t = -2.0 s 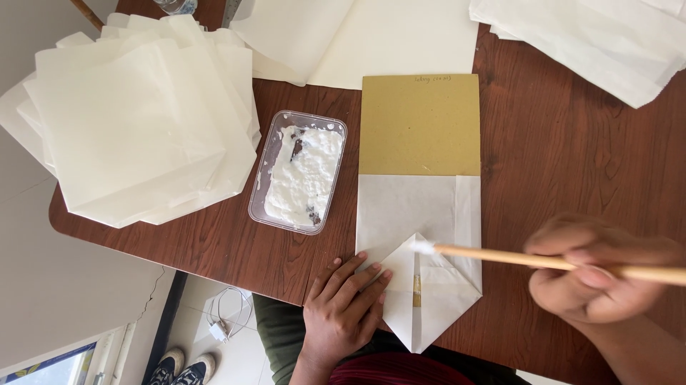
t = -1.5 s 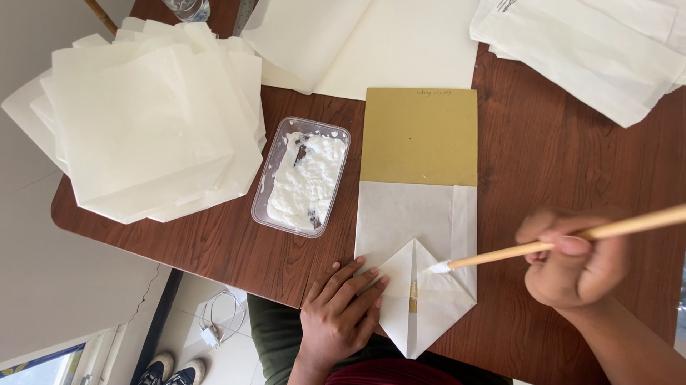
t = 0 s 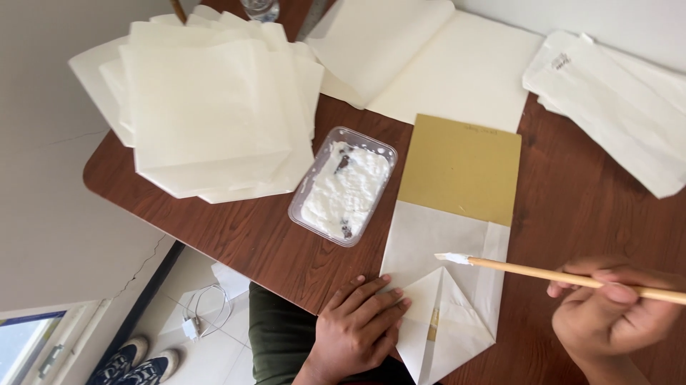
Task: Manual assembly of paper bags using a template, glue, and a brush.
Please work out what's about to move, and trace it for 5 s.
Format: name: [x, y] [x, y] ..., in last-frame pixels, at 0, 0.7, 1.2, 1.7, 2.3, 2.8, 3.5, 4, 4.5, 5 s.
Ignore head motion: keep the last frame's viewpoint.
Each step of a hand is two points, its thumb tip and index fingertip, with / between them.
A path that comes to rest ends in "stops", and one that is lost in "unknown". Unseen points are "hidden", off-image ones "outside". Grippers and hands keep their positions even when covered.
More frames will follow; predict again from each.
wooden glue brush: [568, 278] [359, 118] [339, 141] stops
white paper bag with folded bottom flaps: [444, 283] [427, 289] [427, 281] [443, 282] stops
left hand: [397, 315]/[408, 304] [389, 330]/[397, 313] [391, 307]/[393, 307] [416, 282]/[411, 284] [414, 282]/[415, 282] [426, 285]/[428, 286] [406, 293]/[417, 286] [405, 294]/[416, 291] [399, 292]/[407, 288] [399, 294]/[405, 289]
right hand: [620, 279]/[610, 272] [334, 94]/[354, 115] [414, 190]/[412, 187] [460, 303]/[469, 291] [452, 299]/[458, 289] [457, 302]/[455, 294] [438, 305]/[444, 316] [430, 320]/[438, 330] [430, 325]/[432, 329] [437, 314]/[440, 319]

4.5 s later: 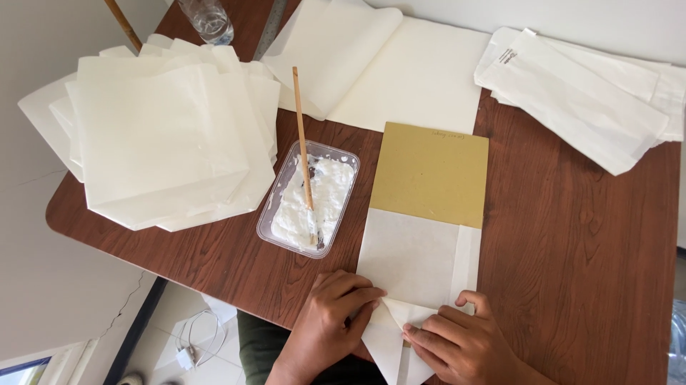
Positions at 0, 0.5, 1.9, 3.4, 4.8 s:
left hand: [376, 300]/[383, 294] [377, 301]/[382, 295] [398, 331]/[384, 314] [381, 358]/[405, 324] [384, 347]/[408, 319]
right hand: [410, 330]/[413, 333] [416, 317]/[419, 322] [426, 303]/[437, 310] [417, 318]/[428, 338] [417, 356]/[427, 340]

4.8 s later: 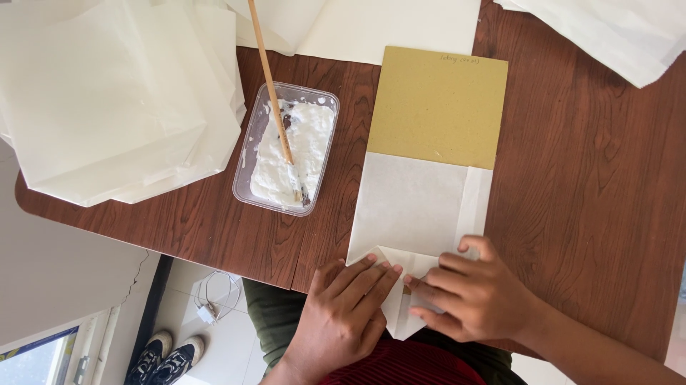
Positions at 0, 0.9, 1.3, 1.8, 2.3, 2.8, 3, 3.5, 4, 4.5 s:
wooden glue brush: [272, 96] [272, 96] [272, 96] [271, 112] [276, 97] [298, 83] [298, 112] [386, 98] [533, 332] [497, 368]
white paper bag with folded bottom flaps: [418, 237] [416, 242] [411, 236] [381, 256] [378, 261] [391, 258] [397, 258] [398, 254] [421, 209] [420, 209]
left hand: [374, 300]/[398, 270] [372, 298]/[393, 270] [375, 315]/[394, 273] [364, 299]/[352, 294] [357, 299]/[350, 298] [365, 333]/[372, 296] [372, 319]/[374, 288] [367, 304]/[373, 280] [386, 266]/[388, 244] [383, 256]/[386, 247]
right hand: [409, 306]/[419, 289] [404, 335]/[400, 300] [394, 265]/[383, 249] [232, 91]/[267, 107] [258, 81]/[255, 84] [247, 106]/[268, 114] [247, 145]/[273, 153] [342, 115]/[349, 130] [570, 369]/[559, 372] outside

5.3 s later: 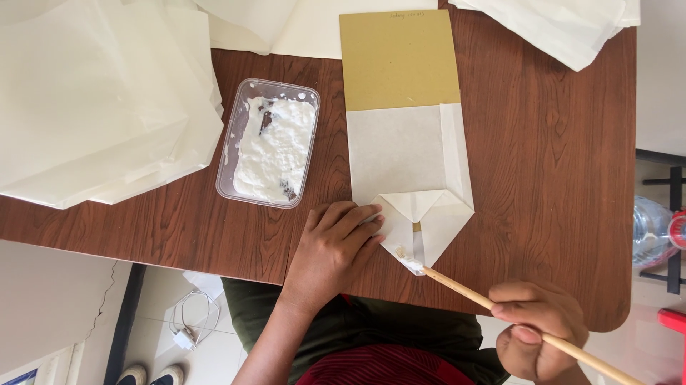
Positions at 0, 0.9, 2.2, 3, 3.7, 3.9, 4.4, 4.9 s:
wooden glue brush: [514, 320] [519, 315] [521, 310] [508, 310] [525, 318] [524, 314] [526, 324] [540, 293]
right hand: [531, 328]/[506, 309] [577, 334]/[548, 317] [567, 328]/[547, 314] [556, 334]/[524, 312] [569, 335]/[534, 314] [554, 326]/[521, 305] [568, 339]/[534, 319] [594, 316]/[568, 291]

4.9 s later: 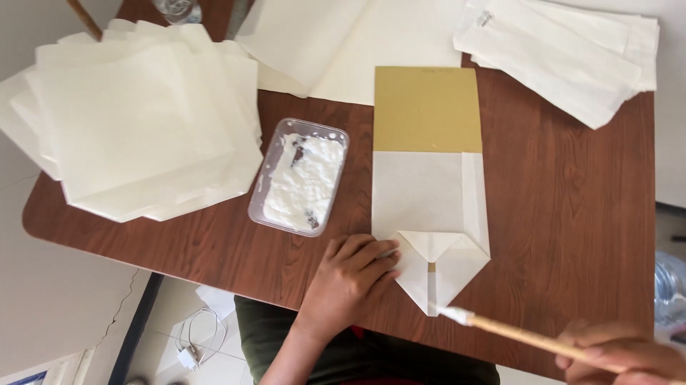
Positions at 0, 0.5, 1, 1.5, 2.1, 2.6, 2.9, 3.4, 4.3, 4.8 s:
wooden glue brush: [557, 346] [374, 110] [297, 132] stops
white paper bag with folded bottom flaps: [430, 225] [423, 245] [418, 240] [426, 230] [430, 241] [430, 241] [432, 240] [431, 243] stops
mustard-yellow cardboard template: [427, 109] [427, 109] [427, 109] [427, 109] [442, 128] [441, 130] [440, 129] [438, 131] stops
left hand: [395, 268]/[395, 259] [389, 275]/[388, 269] [375, 278]/[397, 252] [413, 300]/[411, 251] [406, 331]/[410, 303] [417, 332]/[405, 315] [418, 329]/[411, 311] [409, 309]/[409, 312] [410, 314]/[412, 316] [414, 312]/[410, 311]
right hand: [613, 375]/[586, 346] [348, 118]/[346, 141] [313, 114]/[316, 105] [435, 294]/[429, 262] [440, 342]/[450, 319] [433, 335]/[441, 334] [435, 331]/[435, 336] [440, 328]/[446, 322] [456, 320]/[454, 320] [452, 318]/[461, 309]

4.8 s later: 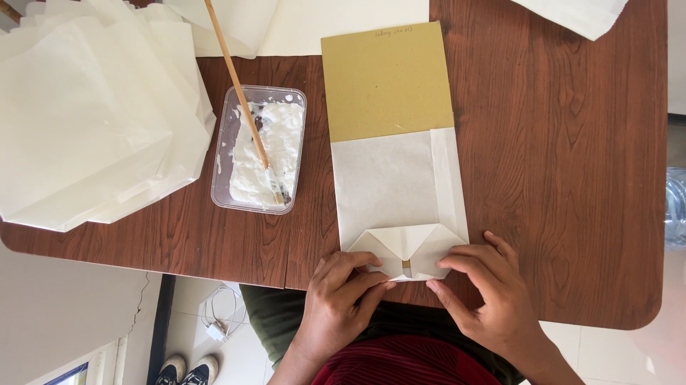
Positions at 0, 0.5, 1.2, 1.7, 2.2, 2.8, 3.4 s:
left hand: [390, 280]/[386, 280] [390, 279]/[383, 273] [383, 262]/[381, 264] [388, 254]/[381, 256] [394, 245]/[380, 254] [394, 244]/[381, 224] [396, 246]/[376, 224]
right hand: [432, 280]/[440, 269] [430, 275]/[430, 278] [423, 266]/[429, 263] [420, 258]/[430, 258] [420, 255]/[430, 256] [407, 254]/[439, 237] [415, 264]/[448, 215]

